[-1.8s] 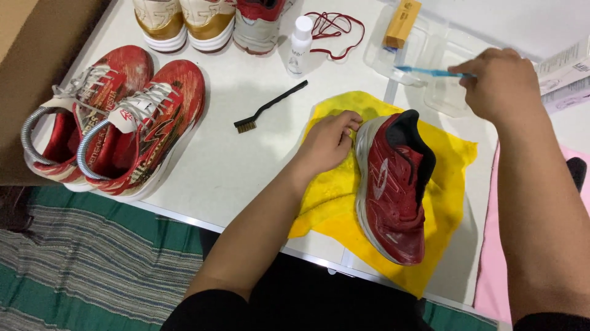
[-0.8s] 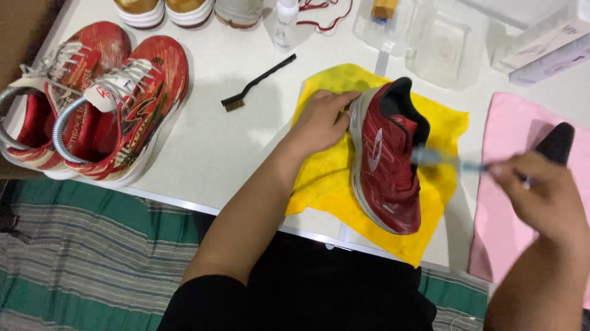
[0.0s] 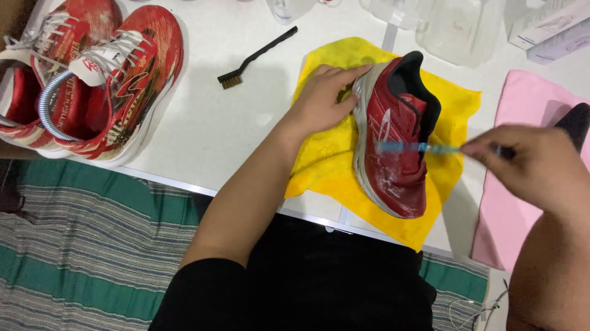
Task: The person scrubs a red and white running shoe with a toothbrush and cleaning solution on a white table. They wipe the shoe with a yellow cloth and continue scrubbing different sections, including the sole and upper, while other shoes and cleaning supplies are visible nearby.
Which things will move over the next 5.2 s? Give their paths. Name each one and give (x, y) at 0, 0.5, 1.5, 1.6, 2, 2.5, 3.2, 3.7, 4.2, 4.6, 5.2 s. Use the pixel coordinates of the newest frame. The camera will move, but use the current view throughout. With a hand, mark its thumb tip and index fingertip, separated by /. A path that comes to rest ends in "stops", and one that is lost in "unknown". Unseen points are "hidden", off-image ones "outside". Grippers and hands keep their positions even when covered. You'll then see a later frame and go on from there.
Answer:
blue toothbrush: (442, 149) (458, 133) (436, 163) (436, 177) (446, 187) (455, 183) (450, 188) (447, 181) (460, 199) (450, 204) (444, 205)
right hand: (469, 153)/(465, 149) (480, 135)/(486, 133) (459, 165)/(459, 162) (462, 178)/(455, 178) (464, 183)/(469, 186) (474, 182)/(479, 183) (466, 186)/(464, 192) (466, 180)/(461, 182) (482, 203)/(479, 196) (470, 205)/(469, 203) (463, 206)/(463, 201)

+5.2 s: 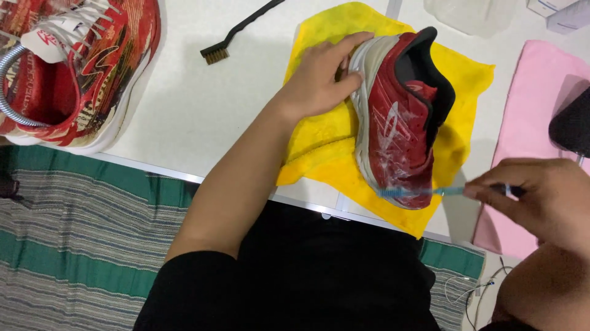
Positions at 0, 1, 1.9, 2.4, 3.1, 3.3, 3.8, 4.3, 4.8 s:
blue toothbrush: (449, 191) (436, 162) (437, 133) (430, 131) (469, 97) (454, 64) (461, 61) (466, 74) (474, 77)
left hand: (362, 73)/(373, 36) (360, 64)/(364, 43) stops
right hand: (469, 192)/(469, 187) (455, 163)/(469, 163) (453, 132)/(478, 133) (445, 130)/(468, 130) (492, 94)/(506, 91) (479, 59)/(506, 58) (482, 52)/(511, 45) (487, 60)/(505, 61) (502, 65)/(511, 68)

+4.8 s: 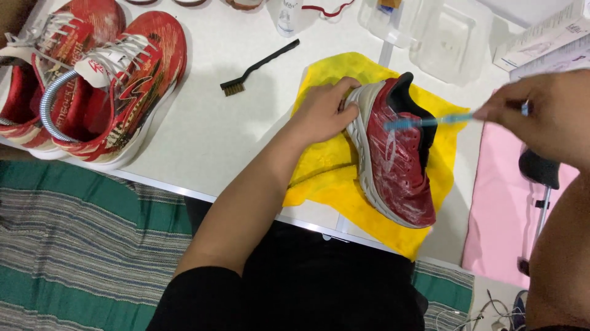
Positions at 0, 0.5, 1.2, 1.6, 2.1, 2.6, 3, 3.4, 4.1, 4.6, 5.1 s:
blue toothbrush: (454, 119) (462, 135) (455, 155) (450, 165) (448, 170) (441, 186) (453, 170) (433, 207) (447, 196) (447, 173) (459, 169)
right hand: (475, 110)/(483, 113) (487, 128)/(487, 126) (478, 156)/(475, 155) (476, 168)/(466, 167) (473, 173)/(463, 177) (464, 187)/(455, 189) (470, 175)/(472, 172) (453, 210)/(447, 211) (463, 205)/(457, 204) (466, 180)/(467, 176) (475, 175)/(478, 170)

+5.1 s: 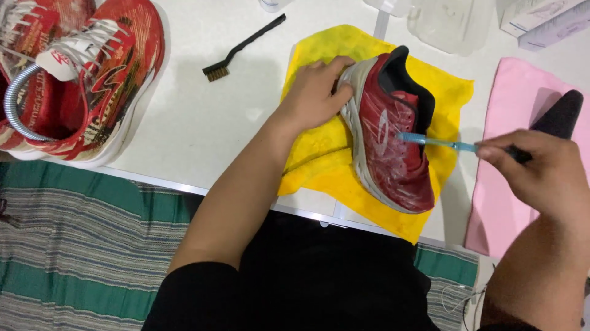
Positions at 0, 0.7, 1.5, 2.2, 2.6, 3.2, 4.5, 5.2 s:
blue toothbrush: (462, 146) (450, 132) (448, 116) (446, 114) (449, 97) (432, 126) (452, 83) (449, 85)
unlaced dark red running shoe with white sole: (392, 131) (392, 130) (397, 132) (396, 131) (395, 131) (393, 133) (381, 143) (381, 143)
left hand: (354, 82)/(355, 60) (353, 81)/(354, 61) (354, 82)/(356, 64) (355, 83)/(355, 63) (356, 83)/(356, 64) (352, 80)/(354, 63) (327, 67)/(331, 56) (331, 71)/(333, 59)
right hand: (479, 152)/(482, 146) (468, 135)/(471, 131) (467, 120)/(472, 117) (464, 123)/(469, 116) (466, 99)/(474, 92) (454, 130)/(453, 124) (457, 106)/(445, 104) (453, 108)/(446, 105)

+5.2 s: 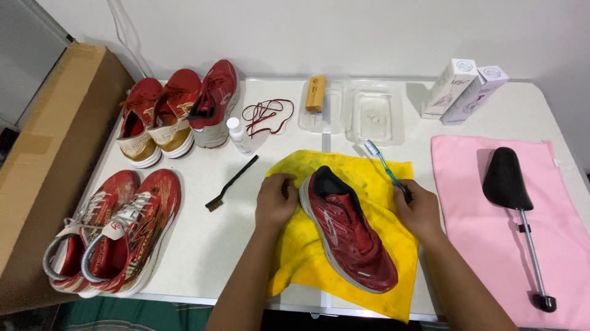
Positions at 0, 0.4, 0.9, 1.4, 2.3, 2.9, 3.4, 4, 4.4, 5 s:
blue toothbrush: (389, 172) (389, 172) (390, 173) (391, 173) (397, 172) (397, 173) (397, 173) (393, 172) (392, 152) (353, 89)
right hand: (398, 189)/(395, 187) (397, 188)/(397, 186) (398, 191)/(398, 190) (398, 192)/(397, 191) (403, 191)/(403, 190) (404, 191)/(405, 194) (402, 192)/(403, 192) (401, 190)/(401, 189) (405, 173)/(405, 164) (365, 99)/(362, 94)

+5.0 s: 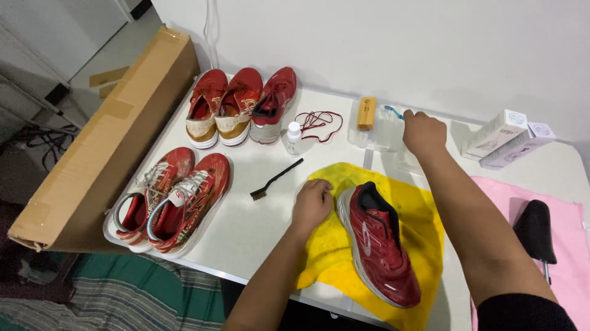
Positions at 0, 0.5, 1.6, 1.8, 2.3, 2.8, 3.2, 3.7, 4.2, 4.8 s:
blue toothbrush: (403, 117) (400, 117) (423, 164) (430, 213) (432, 240) (449, 242) (400, 217) (407, 230) (403, 228) (401, 249)
unlaced dark red running shoe with white sole: (378, 245) (378, 245) (378, 245) (378, 245) (381, 246) (383, 242) (359, 245) (365, 244) stops
left hand: (327, 194)/(332, 191) (327, 192)/(331, 190) (329, 190)/(331, 186) (335, 199)/(336, 186) (346, 213)/(345, 198) (349, 206)/(347, 193) (330, 189)/(336, 194) (339, 196)/(345, 191) (341, 200)/(348, 191) (342, 197)/(350, 192)
right hand: (413, 128)/(410, 123) (411, 128)/(409, 127) (437, 182)/(435, 170) (441, 240)/(447, 236) (439, 257)/(436, 264) (457, 252)/(457, 246) (414, 217)/(415, 216) (419, 231)/(424, 235) (416, 230)/(421, 234) (412, 247)/(415, 250)

